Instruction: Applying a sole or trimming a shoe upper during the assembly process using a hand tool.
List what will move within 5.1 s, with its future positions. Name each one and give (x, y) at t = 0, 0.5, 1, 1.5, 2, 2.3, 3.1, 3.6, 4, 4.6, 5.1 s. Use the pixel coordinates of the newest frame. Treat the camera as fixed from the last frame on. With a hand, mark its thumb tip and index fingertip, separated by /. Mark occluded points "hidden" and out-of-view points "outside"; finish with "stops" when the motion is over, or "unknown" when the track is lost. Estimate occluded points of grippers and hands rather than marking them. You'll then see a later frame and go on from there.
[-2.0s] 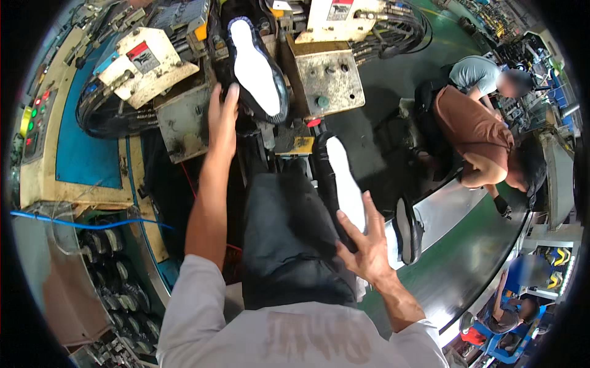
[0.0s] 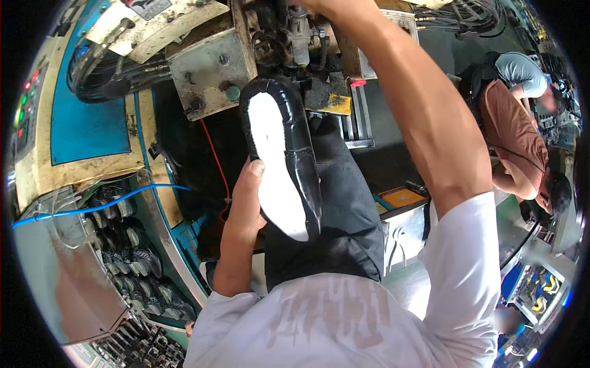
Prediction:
black leather shoe with white insole: (279, 161) (330, 201) (327, 211) (332, 214) (329, 214) (323, 213) (316, 216) (325, 216) (273, 235) hidden hidden
metal lasting pliers: (396, 245) (396, 245) (398, 237) (394, 184) (373, 171) (373, 167) (347, 187) (330, 234) (333, 213) (310, 205) (328, 190)
left hand: (257, 162)/(274, 148) (331, 228)/(308, 184) (331, 217)/(309, 186) (329, 231)/(313, 196) (327, 231)/(308, 193) (320, 236)/(304, 197) (315, 233)/(302, 197) (323, 247)/(306, 201) (286, 265)/(250, 229) (251, 326)/(243, 333) (182, 175)/(183, 157)
right hand: (295, 20)/outside (358, 194)/(360, 163) (394, 240)/(401, 233) (374, 195)/(382, 184) (371, 180)/(376, 174) (371, 172)/(375, 164) (353, 196)/(360, 187) (346, 233)/(350, 227) (342, 211)/(340, 203) (327, 211)/(328, 200) (327, 205)/(329, 196)

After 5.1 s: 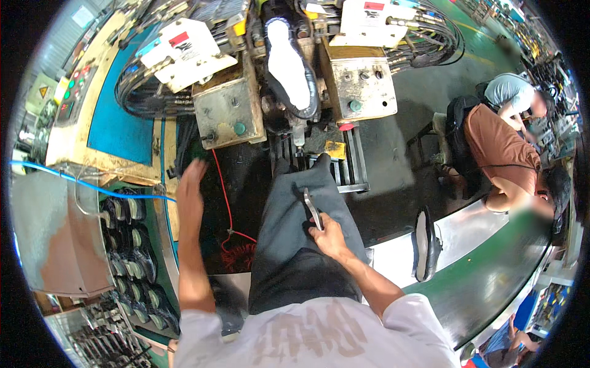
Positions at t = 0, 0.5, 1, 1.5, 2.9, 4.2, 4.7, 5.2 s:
black leather shoe with white insole: (289, 69) (291, 81) (313, 226) (311, 229) (288, 226) (302, 237) (303, 236) (293, 233)
metal lasting pliers: (313, 212) (357, 219) (353, 205) (355, 180) (334, 250) (342, 177) (316, 195) (375, 217)
left hand: (196, 176)/(199, 167) (290, 77)/(281, 59) (317, 229)/(300, 199) (314, 244)/(298, 212) (282, 246)/(298, 221) (301, 246)/(294, 224) (307, 247)/(295, 222) (285, 251)/(299, 227)
right hand: (314, 228)/(317, 221) (341, 226)/(343, 222) (366, 218)/(371, 213) (344, 204)/(349, 197) (322, 258)/(325, 259) (342, 193)/(347, 190) (335, 204)/(336, 197) (370, 232)/(378, 226)

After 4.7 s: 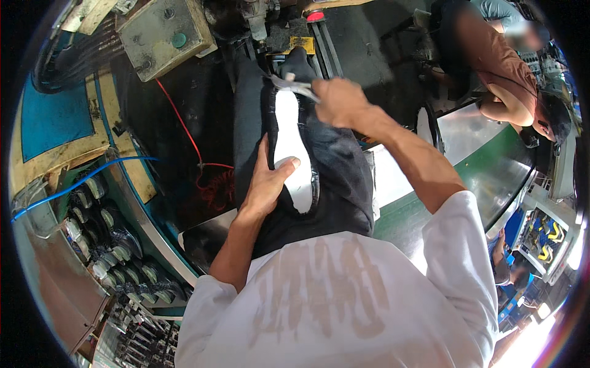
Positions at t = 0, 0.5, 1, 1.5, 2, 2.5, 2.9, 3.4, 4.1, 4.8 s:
black leather shoe with white insole: (291, 147) (282, 148) (346, 183) (218, 243) (233, 323) (235, 310) (235, 310) hidden hidden hidden
black leather shoe with white insole: (428, 131) (428, 131) (428, 131) (428, 131) (428, 131) (428, 131) (428, 131) (428, 131) (428, 131) (423, 145)
metal lasting pliers: (300, 89) (371, 112) hidden hidden hidden hidden hidden hidden (390, 178) (390, 178)
left hand: (298, 161)/(274, 132) (273, 175)/(284, 137) (305, 218)/(335, 163) (238, 257)/(197, 222) (233, 312)/(230, 317) (235, 309)/(230, 310) (244, 190)/(233, 174) (160, 76)/(157, 62) (86, 27)/(84, 23) unknown
right hand: (325, 100)/(325, 92) (368, 132)/(377, 124) (394, 161)/(406, 139) (235, 155)/(216, 112) (272, 107)/(269, 105) (275, 107)/(271, 105) (287, 103)/(280, 100) (324, 95)/(313, 86) (307, 86)/(299, 77) (421, 127)/(435, 127)

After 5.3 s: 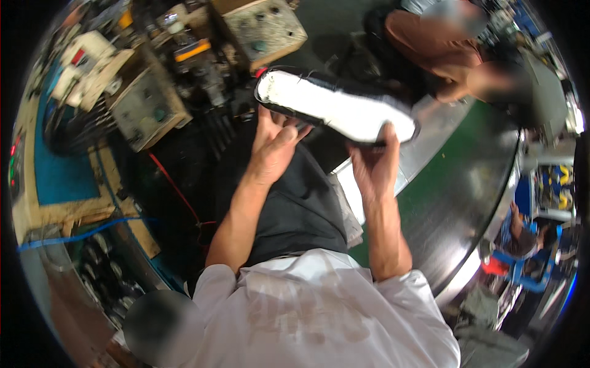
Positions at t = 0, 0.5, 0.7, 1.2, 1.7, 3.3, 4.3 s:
black leather shoe with white insole: (336, 108) (257, 182) (249, 179) (260, 171) (264, 165) (266, 184) (262, 186)
metal lasting pliers: (368, 193) (368, 193) (371, 182) (354, 159) (284, 155) (269, 185) (285, 168)
left hand: (286, 130)/(274, 91) (260, 162)/(226, 116) (249, 155)/(220, 119) (252, 141)/(238, 123) (266, 158)/(250, 121) (235, 153)/(241, 134) (255, 161)/(244, 128)
right hand: (389, 126)/(375, 116) (340, 172)/(345, 158) (367, 187)/(380, 174) (353, 170)/(346, 166) (311, 160)/(297, 136) (292, 206)/(292, 197) (288, 190)/(289, 173)

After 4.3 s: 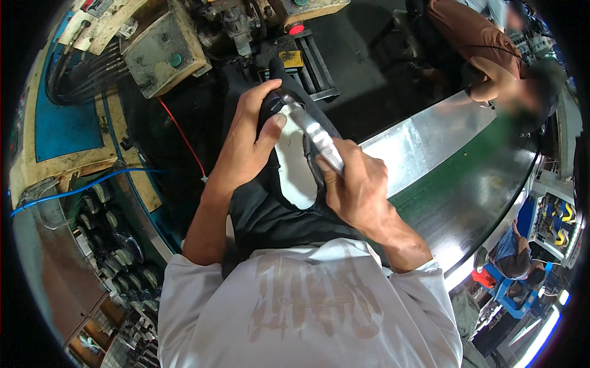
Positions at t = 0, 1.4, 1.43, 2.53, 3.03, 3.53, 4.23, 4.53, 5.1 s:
black leather shoe with white insole: (293, 152) (270, 120) (270, 120) (291, 120) (290, 124) (290, 125) (292, 124) stops
metal lasting pliers: (315, 134) (256, 116) (256, 116) (275, 127) (269, 133) (269, 140) (271, 139) (269, 143) (276, 136)
left hand: (283, 121)/(276, 82) (259, 127)/(231, 99) (258, 127)/(229, 100) (243, 122)/(244, 109) (243, 130)/(244, 113) (241, 118)/(251, 111) (241, 122)/(248, 111) (242, 116)/(251, 109) (244, 115)/(252, 112)
right hand: (318, 160)/(324, 141) (288, 125)/(292, 114) (287, 125)/(291, 115) (299, 143)/(303, 130) (287, 148)/(299, 146) (291, 157)/(296, 150) (287, 157)/(297, 156) (287, 164)/(294, 161) (279, 156)/(288, 164)

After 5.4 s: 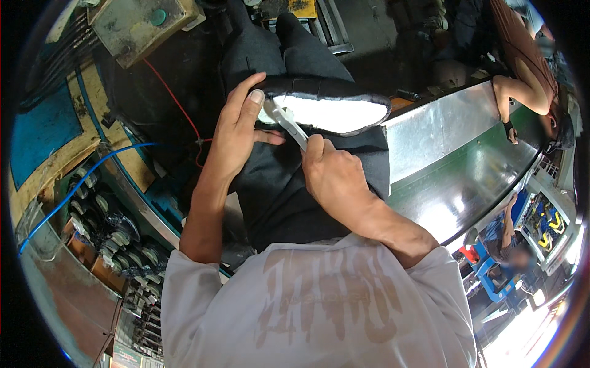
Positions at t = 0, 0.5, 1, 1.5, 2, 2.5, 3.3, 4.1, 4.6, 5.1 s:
black leather shoe with white insole: (323, 107) (323, 108) (318, 106) (314, 103) (323, 106) (329, 115) (347, 112) (397, 140) stops
metal lasting pliers: (289, 125) (309, 114) (289, 109) (319, 99) (381, 92) (393, 120) (426, 90) (456, 150) (428, 137) (422, 134)
left hand: (256, 92)/(266, 81) (260, 91)/(265, 81) (261, 97)/(263, 77) (270, 118)/(260, 79) (281, 102)/(279, 36) (334, 130)/(313, 88) (355, 132)/(334, 89) (411, 147)/(400, 128) (410, 145)/(399, 122) (408, 144)/(396, 123)
right hand: (311, 156)/(318, 158) (313, 148)/(326, 146) (300, 132)/(314, 133) (291, 134)/(306, 129) (365, 132)/(373, 114) (389, 143)/(380, 150) (428, 111)/(403, 116) (453, 159)/(432, 163) (431, 150)/(416, 159) (425, 150)/(416, 154)

